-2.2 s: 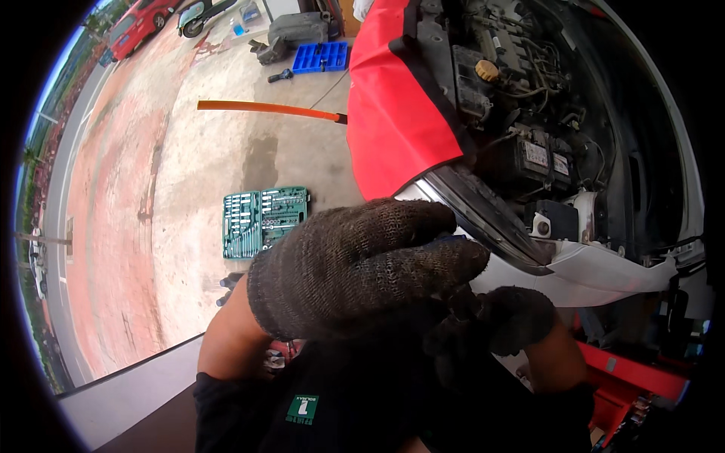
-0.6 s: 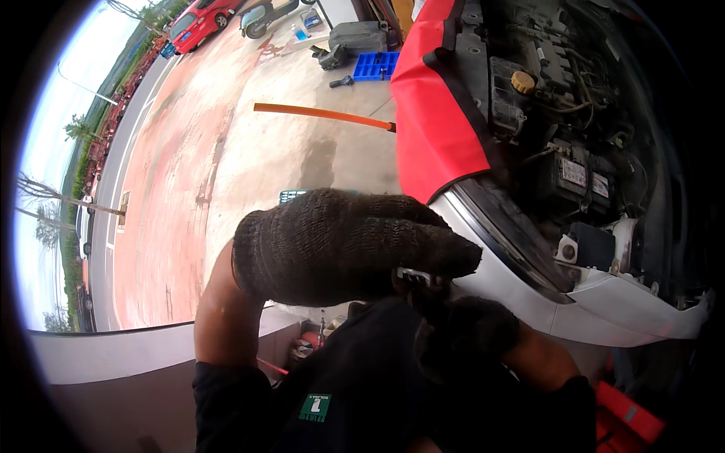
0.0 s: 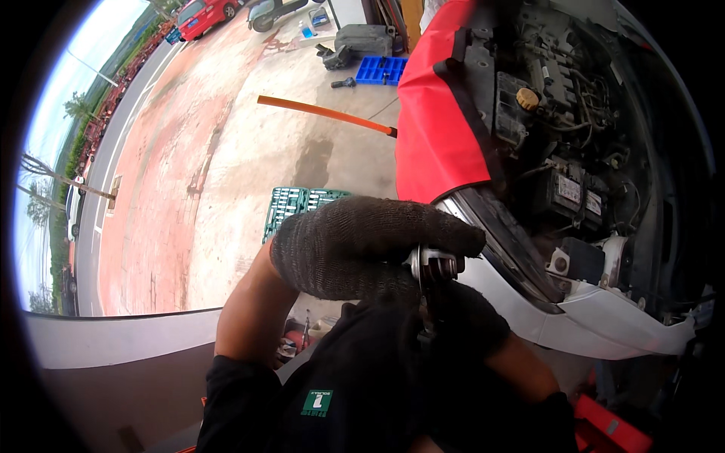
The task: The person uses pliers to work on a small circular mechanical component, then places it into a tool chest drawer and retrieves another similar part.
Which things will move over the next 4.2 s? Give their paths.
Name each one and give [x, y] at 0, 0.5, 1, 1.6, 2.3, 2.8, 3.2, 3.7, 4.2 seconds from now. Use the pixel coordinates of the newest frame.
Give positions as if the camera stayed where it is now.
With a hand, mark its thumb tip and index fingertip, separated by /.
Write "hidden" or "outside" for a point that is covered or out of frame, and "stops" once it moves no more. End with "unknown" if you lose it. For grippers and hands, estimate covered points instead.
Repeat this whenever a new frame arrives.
black cutting pliers: [435, 297] [443, 282] [452, 265] [468, 257] [421, 307] [418, 269] [417, 281] [432, 254] [435, 261]
round metal bulb-like component with blue rim: [433, 265] [410, 180] [387, 198] [399, 206] [398, 239] [337, 199] [360, 222] [362, 219] [362, 226]
left hand: [421, 304]/[466, 236] [415, 173]/[416, 150] [390, 219]/[390, 148] [386, 238]/[409, 197] [403, 254]/[393, 195] [368, 224]/[326, 174] [363, 234]/[350, 186] [358, 264]/[365, 222] [354, 254]/[359, 220]
right hand: [421, 331]/[403, 311] [395, 292]/[397, 263] [439, 293]/[442, 247] [488, 284]/[483, 224] [439, 312]/[412, 310] [410, 297]/[398, 276] [412, 325]/[400, 308] [434, 294]/[447, 266] [446, 295]/[450, 267]

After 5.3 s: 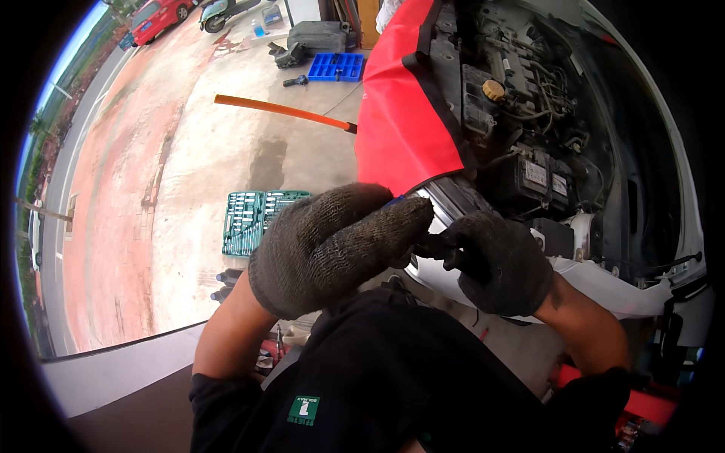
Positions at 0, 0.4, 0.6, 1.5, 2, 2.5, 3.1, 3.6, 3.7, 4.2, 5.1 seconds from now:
black cutting pliers: [446, 247] [443, 233] [432, 241] [410, 220] [389, 223] [394, 245] [390, 258] [385, 245] [372, 257] [379, 271] [434, 271]
round metal bulb-like component with blue rim: [401, 232] [392, 244] [401, 241] [387, 185] [362, 182] [361, 207] [375, 221] [341, 195] [341, 204] [368, 220] [372, 226]
left hand: [384, 246]/[398, 214] [383, 247]/[396, 215] [390, 244]/[403, 201] [363, 148]/[386, 160] [340, 134]/[371, 163] [339, 156]/[366, 189] [381, 208]/[374, 211] [307, 144]/[351, 175] [301, 155]/[348, 171] [343, 167]/[377, 143] [366, 226]/[391, 204]
right hand: [453, 276]/[452, 238] [453, 230]/[454, 203] [444, 248]/[442, 228] [403, 244]/[401, 229] [386, 267]/[383, 248] [378, 264]/[384, 252] [376, 297]/[361, 297] [364, 296]/[361, 268] [364, 301]/[362, 269] [374, 301]/[380, 269] [406, 315]/[399, 271]

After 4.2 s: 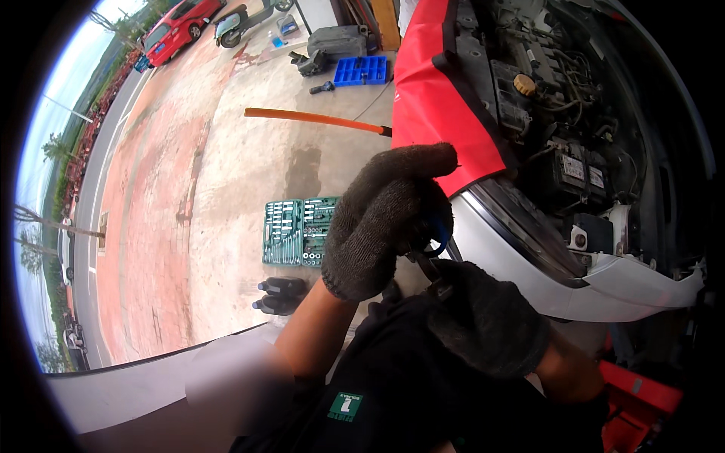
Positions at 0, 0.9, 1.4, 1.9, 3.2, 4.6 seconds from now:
black cutting pliers: [437, 283] [490, 280] [490, 267] [484, 253] [480, 241] [490, 237]
round metal bulb-like component with blue rim: [431, 236] [433, 241] [437, 262] [430, 260] [426, 245] [441, 245]
left hand: [406, 185]/[432, 155] [428, 242]/[450, 217] [447, 281]/[453, 246] [449, 286]/[444, 244] [443, 269]/[435, 231] [463, 266]/[450, 225]
right hand: [434, 313]/[438, 280] [463, 324]/[456, 281] [524, 266]/[530, 222] [517, 247]/[525, 201] [497, 252]/[512, 202] [503, 241]/[517, 205]

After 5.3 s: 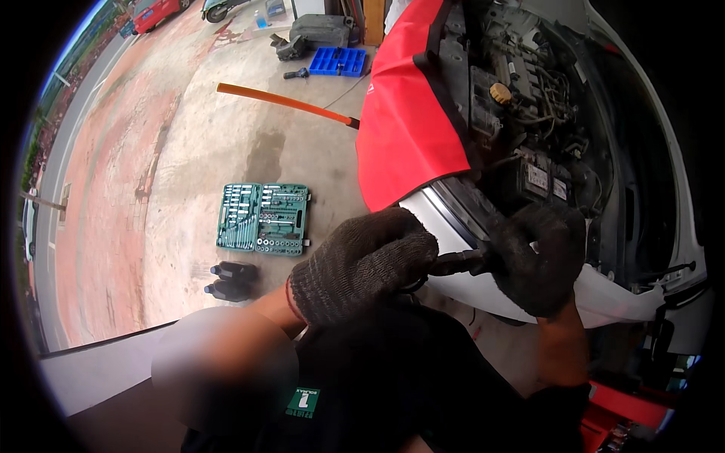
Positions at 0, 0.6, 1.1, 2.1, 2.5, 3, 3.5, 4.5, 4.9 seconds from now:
black cutting pliers: [467, 263] [453, 266] [442, 234] [454, 252] [446, 255] [428, 254] [451, 243] [438, 238] [434, 237]
round metal bulb-like component with blue rim: [412, 277] [403, 276] [415, 234] [413, 248] [419, 236] [406, 244] [395, 239] [407, 228] [412, 227]
left hand: [415, 274]/[421, 253] [412, 266]/[412, 262] [415, 228]/[417, 210] [431, 273]/[430, 210] [425, 267]/[436, 210] [411, 260]/[417, 212] [412, 235]/[405, 227] [410, 229]/[409, 220] [415, 227]/[418, 215]
right hand: [483, 244]/[496, 216] [464, 268]/[470, 231] [452, 254]/[464, 216] [459, 277]/[478, 227] [449, 290]/[460, 239] [423, 278]/[437, 250] [464, 272]/[485, 207] [454, 261]/[460, 225] [437, 267]/[446, 229]

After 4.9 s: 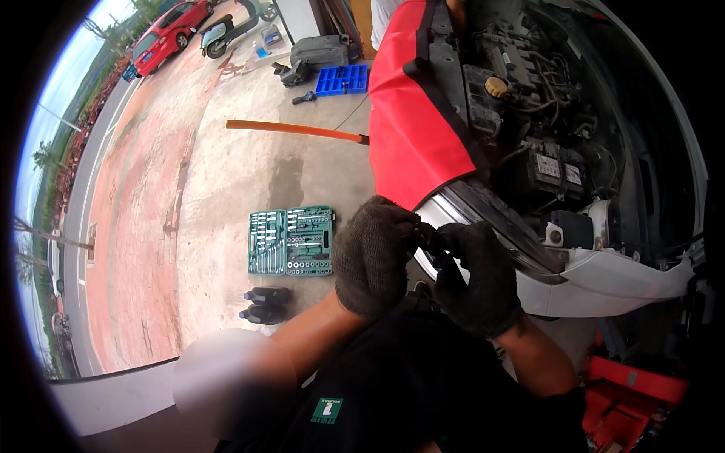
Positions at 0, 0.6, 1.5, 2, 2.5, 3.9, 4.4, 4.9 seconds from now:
black cutting pliers: [435, 245] [448, 238] [441, 246] [465, 261] [468, 267] [441, 230] [457, 220] [466, 249]
round metal bulb-like component with blue rim: [410, 238] [402, 244] [402, 246] [410, 270] [416, 280] hidden [432, 210] [444, 261]
left hand: [415, 237]/[413, 226] [406, 237]/[401, 233] [405, 242]/[402, 230] [416, 259]/[427, 238] [419, 268]/[439, 232] [404, 219]/[411, 209] [424, 216]/[426, 200] [458, 257]/[452, 227]
right hand: [442, 273]/[444, 235] [478, 252]/[476, 195] [453, 264]/[456, 216] [477, 251]/[473, 217] [482, 251]/[474, 218] [463, 255]/[471, 202] [477, 241]/[478, 198] [480, 244]/[496, 221]

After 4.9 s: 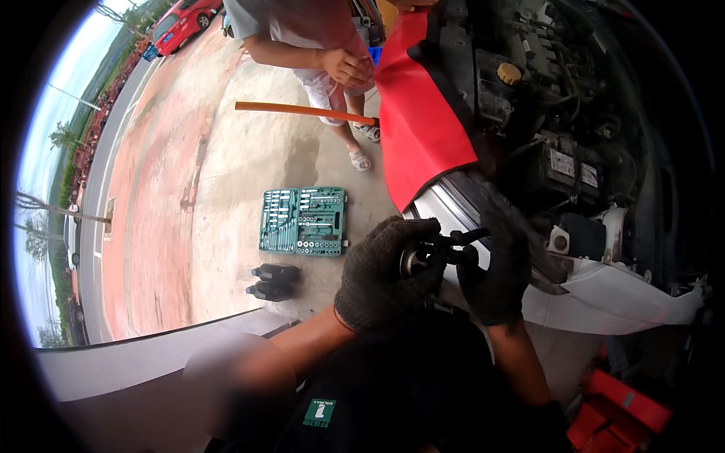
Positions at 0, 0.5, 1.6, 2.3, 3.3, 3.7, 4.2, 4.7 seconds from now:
black cutting pliers: [451, 247] [437, 270] [437, 254] [495, 243] [453, 262] [429, 276] [424, 276] [432, 272]
round metal bulb-like component with blue rim: [418, 259] [405, 242] [388, 256] [387, 249] [347, 267] [349, 289] [348, 289] [364, 292]
left hand: [435, 256]/[430, 223] [429, 254]/[423, 232] [413, 275]/[416, 224] [410, 268]/[413, 242] [329, 274]/[374, 241] [342, 317]/[368, 239] [346, 306]/[362, 248] [364, 323]/[371, 264]
right hand: [467, 243]/[488, 219] [435, 273]/[444, 250] [439, 266]/[471, 227] [476, 266]/[494, 222] [431, 290]/[435, 233] [444, 272]/[469, 226] [431, 275]/[462, 226] [455, 265]/[466, 222]

